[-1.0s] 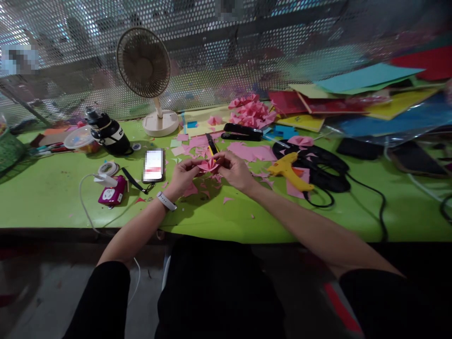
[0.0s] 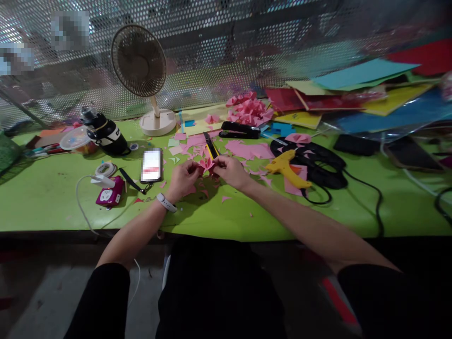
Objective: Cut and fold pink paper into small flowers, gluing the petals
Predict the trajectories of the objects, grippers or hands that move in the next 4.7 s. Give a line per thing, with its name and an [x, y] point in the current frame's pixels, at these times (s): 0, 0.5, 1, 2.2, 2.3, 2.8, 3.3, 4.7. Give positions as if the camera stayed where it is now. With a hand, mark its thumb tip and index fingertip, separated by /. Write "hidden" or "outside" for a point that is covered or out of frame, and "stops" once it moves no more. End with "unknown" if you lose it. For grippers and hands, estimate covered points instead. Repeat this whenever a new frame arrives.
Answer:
pink folded paper flower: [207, 166] [195, 162] [187, 152] [192, 160] [193, 161] [193, 161] hidden hidden
small pink paper piece: hidden hidden hidden hidden hidden [208, 170] [194, 159] [192, 158]
left hand: [203, 169]/[201, 171] [194, 163]/[197, 162] [183, 157]/[185, 157] [186, 166]/[186, 167] [188, 163]/[185, 160] [208, 168]/[207, 171] [198, 156]/[196, 159] [193, 155]/[193, 158]
right hand: [209, 169]/[209, 169] [230, 144]/[230, 147] [243, 149]/[245, 151] [213, 172]/[206, 172] [219, 170]/[212, 168] [216, 173]/[208, 169] [247, 179]/[239, 176] [238, 170]/[244, 169]

